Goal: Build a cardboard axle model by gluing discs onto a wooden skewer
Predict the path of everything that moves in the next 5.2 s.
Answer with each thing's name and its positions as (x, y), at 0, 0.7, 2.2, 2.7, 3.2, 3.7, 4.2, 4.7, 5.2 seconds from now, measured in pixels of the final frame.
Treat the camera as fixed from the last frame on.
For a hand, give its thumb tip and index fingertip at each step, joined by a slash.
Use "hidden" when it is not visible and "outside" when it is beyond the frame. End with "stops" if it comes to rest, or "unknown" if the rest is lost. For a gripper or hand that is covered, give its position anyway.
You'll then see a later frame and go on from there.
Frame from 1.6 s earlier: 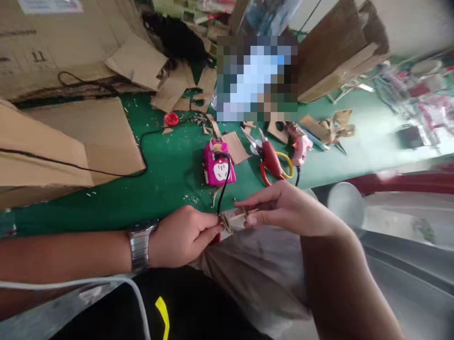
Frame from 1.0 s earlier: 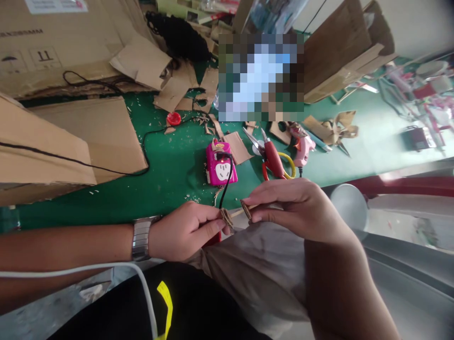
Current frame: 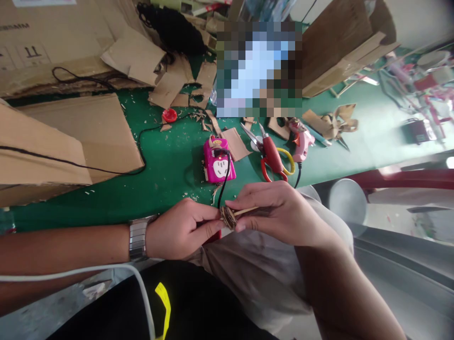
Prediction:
wooden skewer with cardboard discs: (228, 216) (226, 216) (216, 191) (229, 183) (218, 184) (226, 180) (230, 170) (208, 172) (217, 191)
left hand: (226, 222)/(219, 241) (226, 221)/(221, 237) (221, 196)/(219, 209) (225, 203)/(215, 219) (221, 196)/(207, 212) (220, 193)/(211, 211) (222, 173)/(213, 182) (194, 173)/(179, 182) (199, 191)/(188, 195)
right hand: (232, 228)/(223, 210) (220, 209)/(238, 222) (222, 197)/(210, 187) (231, 181)/(216, 163) (218, 192)/(202, 173) (225, 189)/(209, 174) (237, 181)/(225, 148) (230, 187)/(219, 154) (203, 218)/(197, 175)

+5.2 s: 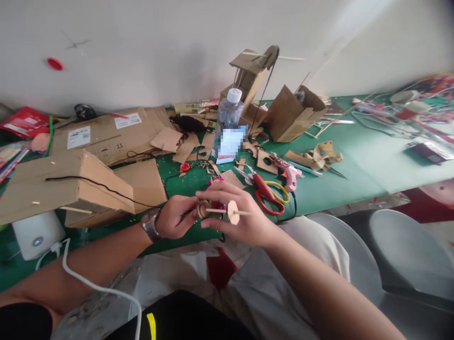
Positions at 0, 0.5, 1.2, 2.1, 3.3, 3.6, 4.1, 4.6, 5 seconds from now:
wooden skewer with cardboard discs: (211, 211) (214, 219) (215, 223) (217, 230) (218, 244) (215, 243) (215, 245) (214, 256) (216, 251)
left hand: (201, 212)/(195, 218) (203, 220)/(191, 224) (202, 221)/(193, 226) (204, 227)/(200, 231) (205, 237)/(190, 239) (202, 239)/(187, 237) (201, 237)/(190, 238) (199, 243)/(192, 244) (200, 237)/(190, 238)
right hand: (201, 225)/(195, 197) (207, 229)/(199, 219) (211, 228)/(204, 220) (211, 234)/(209, 227) (215, 241)/(214, 247) (210, 236)/(209, 234) (210, 235)/(209, 240) (208, 247)/(206, 247) (215, 249)/(214, 249)

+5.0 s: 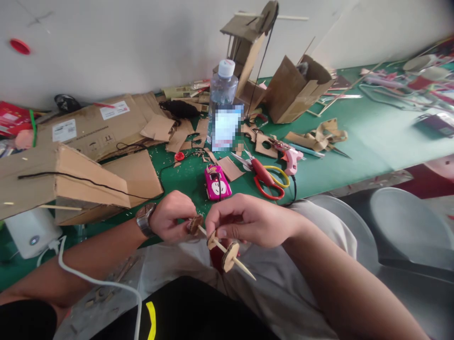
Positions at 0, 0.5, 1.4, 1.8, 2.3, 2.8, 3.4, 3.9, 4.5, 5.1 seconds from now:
wooden skewer with cardboard discs: (212, 241) (213, 230) (205, 201) (204, 202) (179, 154) (174, 148) (176, 156) (182, 159) (190, 157) (185, 160)
pink hot glue gun: (291, 156) (291, 156) (291, 156) (301, 154) (294, 115) (237, 145) (227, 166) (222, 171) (217, 172) (220, 162)
left hand: (195, 228)/(187, 228) (197, 221)/(188, 225) (193, 204)/(188, 211) (191, 204)/(187, 211) (178, 175)/(185, 185) (179, 170)/(181, 181) (169, 169)/(173, 189) (182, 178)/(183, 190) (186, 178)/(189, 190) (182, 181)/(187, 194)
right hand: (211, 239)/(209, 239) (211, 230)/(203, 232) (292, 150)/(299, 156) (284, 161)/(298, 163) (286, 151)/(285, 148) (257, 189)/(258, 193) (228, 185)/(235, 198) (221, 183)/(228, 197) (215, 182)/(228, 204) (241, 184)/(247, 201)

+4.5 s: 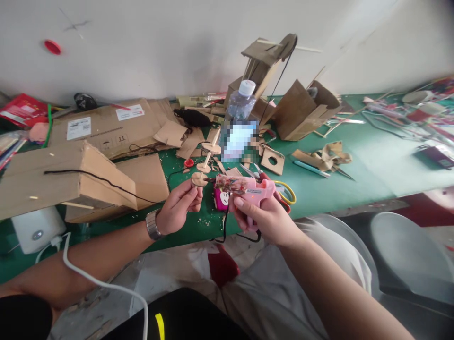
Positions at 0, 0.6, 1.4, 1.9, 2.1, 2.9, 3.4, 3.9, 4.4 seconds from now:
wooden skewer with cardboard discs: (204, 166) (200, 169) (201, 178) (201, 179) (201, 179) stops
pink hot glue gun: (248, 190) (267, 185) (272, 239) (279, 240) (281, 240) (294, 234) stops
left hand: (199, 187)/(200, 198) (196, 190)/(198, 203) (194, 200)/(194, 211) (193, 201)/(196, 212) (194, 201)/(197, 211) (194, 201)/(198, 210) (194, 201)/(197, 212) stops
right hand: (233, 195)/(239, 217) (259, 200)/(262, 216) (256, 222)/(244, 222) (264, 222)/(253, 223) (263, 224)/(254, 223) (258, 225)/(261, 217) (260, 229)/(263, 220) (261, 226)/(261, 217) (261, 226)/(261, 221)

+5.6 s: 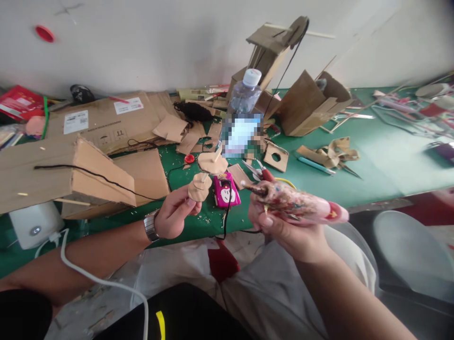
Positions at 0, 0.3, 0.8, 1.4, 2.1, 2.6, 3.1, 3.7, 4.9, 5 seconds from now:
wooden skewer with cardboard discs: (204, 179) (203, 180) (203, 179) (203, 180) (203, 180) (204, 179) (200, 175) (193, 165) (189, 159) (190, 159)
pink hot glue gun: hidden (276, 203) (275, 201) (278, 200) (300, 190) (301, 191) (272, 184) (277, 187) (251, 200) (251, 198)
left hand: (194, 200)/(197, 211) (194, 200)/(197, 210) (194, 200)/(199, 209) (193, 200)/(198, 209) (194, 199)/(197, 212) (194, 199)/(197, 213) (193, 195)/(196, 208) (191, 187)/(193, 200) (193, 184)/(190, 195) (193, 184)/(191, 195)

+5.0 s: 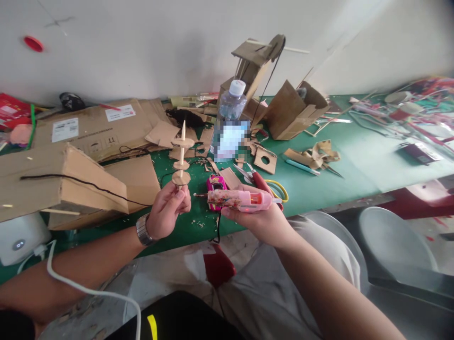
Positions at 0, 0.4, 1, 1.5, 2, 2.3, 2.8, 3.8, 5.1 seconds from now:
wooden skewer with cardboard discs: (182, 164) (182, 165) (182, 165) (184, 163) (182, 162) (178, 158) (162, 165) (168, 161) (166, 170)
pink hot glue gun: (240, 200) (248, 192) (243, 186) (239, 191) (246, 189) (249, 182) (244, 174) (250, 175) (235, 200)
left hand: (185, 188)/(184, 199) (185, 189)/(183, 200) (185, 189)/(183, 200) (186, 188)/(186, 196) (185, 187)/(185, 194) (182, 184)/(182, 191) (174, 176)/(181, 188) (179, 175)/(184, 191) (181, 189)/(187, 190)
right hand: (218, 209)/(213, 200) (226, 203)/(219, 189) (225, 193)/(216, 181) (218, 199)/(215, 190) (224, 202)/(236, 209) (222, 195)/(237, 203) (226, 183)/(231, 180) (237, 185)/(233, 190) (219, 203)/(209, 194)

